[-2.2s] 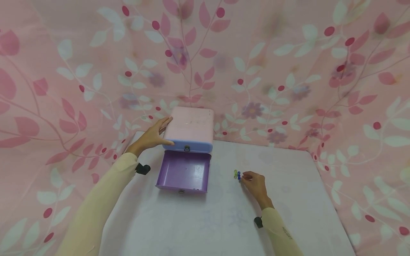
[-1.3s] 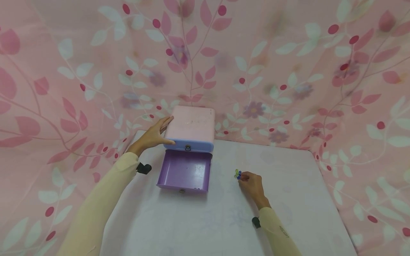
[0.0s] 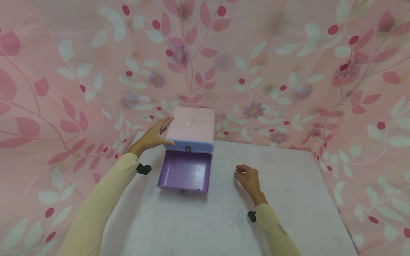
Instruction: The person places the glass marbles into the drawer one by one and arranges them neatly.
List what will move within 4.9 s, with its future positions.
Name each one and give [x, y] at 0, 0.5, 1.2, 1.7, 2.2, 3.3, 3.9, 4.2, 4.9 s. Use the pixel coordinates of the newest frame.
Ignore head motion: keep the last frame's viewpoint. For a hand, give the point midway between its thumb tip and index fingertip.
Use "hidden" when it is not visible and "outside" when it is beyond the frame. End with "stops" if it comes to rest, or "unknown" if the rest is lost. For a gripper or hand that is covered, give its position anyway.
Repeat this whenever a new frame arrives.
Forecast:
dark blue glass marble: [234, 174] [228, 168] [213, 166] [204, 170] [196, 177] [196, 187] [196, 188] stops
right hand: [235, 171] [227, 166] [212, 165] [203, 169] [194, 176] [193, 185] [192, 185] [190, 182] [205, 167]

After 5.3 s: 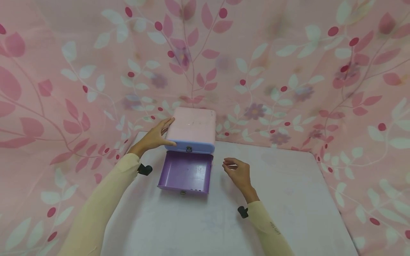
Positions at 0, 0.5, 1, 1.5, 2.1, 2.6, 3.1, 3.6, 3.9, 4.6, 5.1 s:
dark blue glass marble: [241, 177] [241, 177] [241, 177] [241, 177] [240, 176] [240, 176] [239, 170] [231, 165] [223, 163] [210, 162] [198, 166]
right hand: [222, 164] [236, 168] [241, 174] [241, 176] [240, 175] [240, 176] [239, 170] [230, 164] [222, 163] [210, 161] [196, 164]

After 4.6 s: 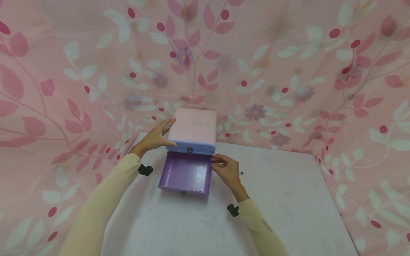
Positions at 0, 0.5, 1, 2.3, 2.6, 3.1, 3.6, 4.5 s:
dark blue glass marble: [211, 163] [199, 166] [185, 173] [168, 183] [167, 185] [165, 185] hidden hidden
right hand: [211, 162] [197, 164] [183, 171] [167, 183] [165, 184] [162, 185] [164, 180] [185, 166]

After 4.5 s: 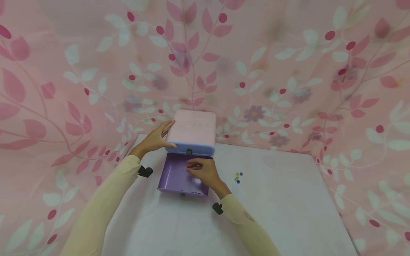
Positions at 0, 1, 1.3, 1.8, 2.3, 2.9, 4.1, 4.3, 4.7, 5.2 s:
dark blue glass marble: [241, 174] hidden hidden hidden [241, 173] [241, 173] [228, 164] [221, 163] [211, 162] [202, 165]
right hand: [185, 167] [237, 166] [241, 168] [242, 171] [241, 171] [240, 172] [227, 162] [220, 161] [212, 161] [201, 164]

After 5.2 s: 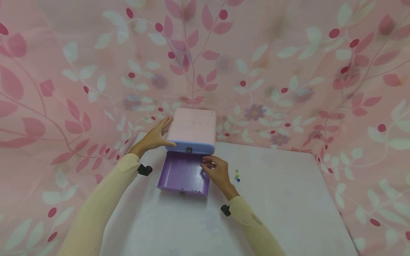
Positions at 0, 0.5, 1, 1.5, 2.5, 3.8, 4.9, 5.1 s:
dark blue glass marble: [202, 164] [195, 173] [193, 176] [193, 175] [194, 177] [190, 191] stops
right hand: [201, 163] [194, 171] [192, 177] [192, 177] [192, 178] [233, 169] [237, 178] [237, 179]

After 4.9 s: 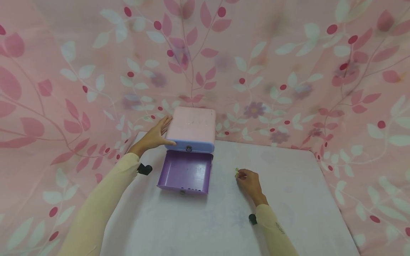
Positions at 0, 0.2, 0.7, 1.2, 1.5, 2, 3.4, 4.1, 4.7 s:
dark blue glass marble: [238, 178] [238, 178] [238, 178] [235, 175] [230, 171] [218, 166] [181, 175] [173, 180] [172, 181]
right hand: [237, 176] [237, 177] [238, 177] [234, 173] [229, 170] [218, 163] [179, 173] [171, 181] [170, 184]

